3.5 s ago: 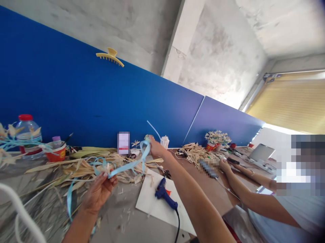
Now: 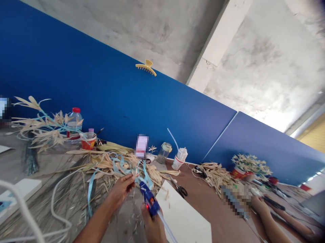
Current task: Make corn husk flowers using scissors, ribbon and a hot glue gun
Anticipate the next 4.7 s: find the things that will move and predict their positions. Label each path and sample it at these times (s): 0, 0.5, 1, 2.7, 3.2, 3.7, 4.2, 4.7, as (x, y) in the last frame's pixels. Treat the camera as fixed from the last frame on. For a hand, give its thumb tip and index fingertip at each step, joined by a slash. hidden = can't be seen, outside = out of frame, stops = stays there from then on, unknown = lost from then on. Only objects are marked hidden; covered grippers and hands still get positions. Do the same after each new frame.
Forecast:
blue hot glue gun: (148, 197) (146, 198) (145, 198) (145, 202) (181, 201) (181, 214) stops
right hand: (144, 205)/(144, 200) (142, 204)/(140, 203) (140, 202)/(140, 200) (140, 207)/(140, 207) (178, 202)/(180, 202) (183, 194)/(179, 189) (139, 180)/(140, 187) (138, 184)/(135, 186)

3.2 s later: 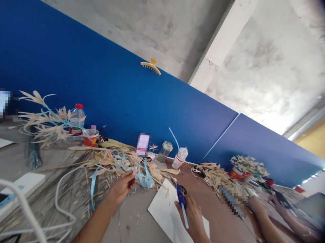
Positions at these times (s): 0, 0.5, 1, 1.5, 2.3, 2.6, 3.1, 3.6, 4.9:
blue hot glue gun: (181, 198) (180, 211) stops
light blue ribbon: (146, 178) (146, 179) (141, 173) (143, 175) (144, 175) (144, 173) (143, 176) (142, 176) (141, 179)
corn husk flower on wire stem: (137, 171) (138, 173) (138, 174) (138, 174) (140, 175) (141, 177) (140, 176) (140, 177) (139, 180)
left hand: (138, 173)/(137, 171) (141, 176)/(140, 174) (141, 177)/(139, 178) (141, 176)/(138, 178) (142, 177)/(141, 176) (143, 181)/(142, 178) stops
right hand: (178, 199)/(180, 199) (183, 192)/(180, 187) (141, 177)/(141, 184) (140, 181)/(137, 183) (140, 182)/(138, 184) (139, 183)/(139, 184) (140, 183)/(138, 186) (143, 177)/(143, 184) (139, 186)/(138, 188)

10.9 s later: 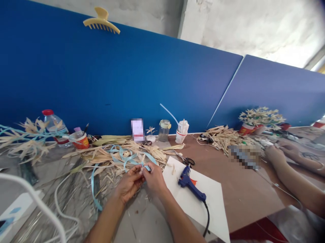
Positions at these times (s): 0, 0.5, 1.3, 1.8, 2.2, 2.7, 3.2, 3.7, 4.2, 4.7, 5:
light blue ribbon: (142, 166) (141, 166) (137, 165) (144, 170) (141, 169) (141, 170) (140, 172) (137, 173) (139, 172) (139, 169) (139, 169)
corn husk flower on wire stem: (143, 168) (142, 169) (139, 166) (148, 164) (143, 166) (142, 168) (135, 165) (133, 165) (136, 165) stops
left hand: (146, 172)/(142, 166) (145, 170)/(143, 167) (141, 169)/(138, 167) (143, 175)/(146, 175) (144, 172)/(143, 174) (141, 168)/(140, 171) (139, 166)/(139, 167) (137, 166)/(137, 168) (139, 166)/(139, 169) (141, 170)/(139, 171) (141, 171)/(137, 172)
right hand: (144, 168)/(142, 170) (144, 169)/(141, 172) (141, 169)/(140, 172) (147, 164)/(148, 167) (142, 169)/(144, 167) (144, 170)/(145, 173) (138, 174)/(141, 175) (135, 173)/(140, 176) (136, 173)/(141, 176) (137, 171)/(142, 175) (138, 172)/(139, 175)

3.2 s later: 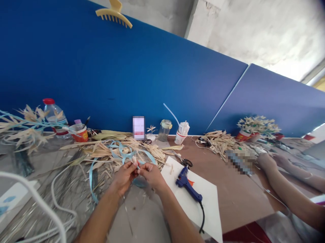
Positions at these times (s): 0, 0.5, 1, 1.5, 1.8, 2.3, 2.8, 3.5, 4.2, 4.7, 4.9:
light blue ribbon: (140, 169) (137, 170) (139, 169) (139, 166) (138, 167) (138, 167) (136, 166) stops
corn husk flower on wire stem: (136, 162) (133, 162) (137, 162) (138, 161) (138, 161) (140, 161) (139, 161) (142, 160) (141, 159) (141, 161) (141, 162)
left hand: (140, 163)/(139, 164) (138, 163)/(137, 165) (140, 163)/(139, 166) (142, 167)/(139, 168) (141, 168)/(136, 169) (140, 166)/(138, 162) (134, 161)/(135, 159) (132, 160)/(132, 152) (136, 162)/(137, 162) (134, 161)/(132, 153) (136, 162)/(135, 158)

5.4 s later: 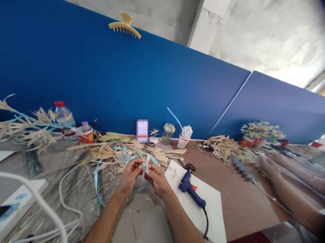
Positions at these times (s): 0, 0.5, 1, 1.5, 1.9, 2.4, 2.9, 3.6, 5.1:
light blue ribbon: (144, 165) (142, 170) (143, 172) (141, 172) (141, 171) (142, 170) (143, 172) (144, 171) (142, 169)
corn husk flower on wire stem: (146, 161) (145, 162) (145, 164) (143, 164) (144, 164) (145, 162) (145, 161) (144, 162) (140, 164)
left hand: (142, 165)/(141, 163) (140, 165)/(141, 159) (143, 169)/(146, 168) (140, 163)/(139, 165) (140, 165)/(141, 166) (142, 167)/(142, 159) (146, 167)/(146, 164) (143, 164)/(141, 163) (144, 167)/(142, 167)

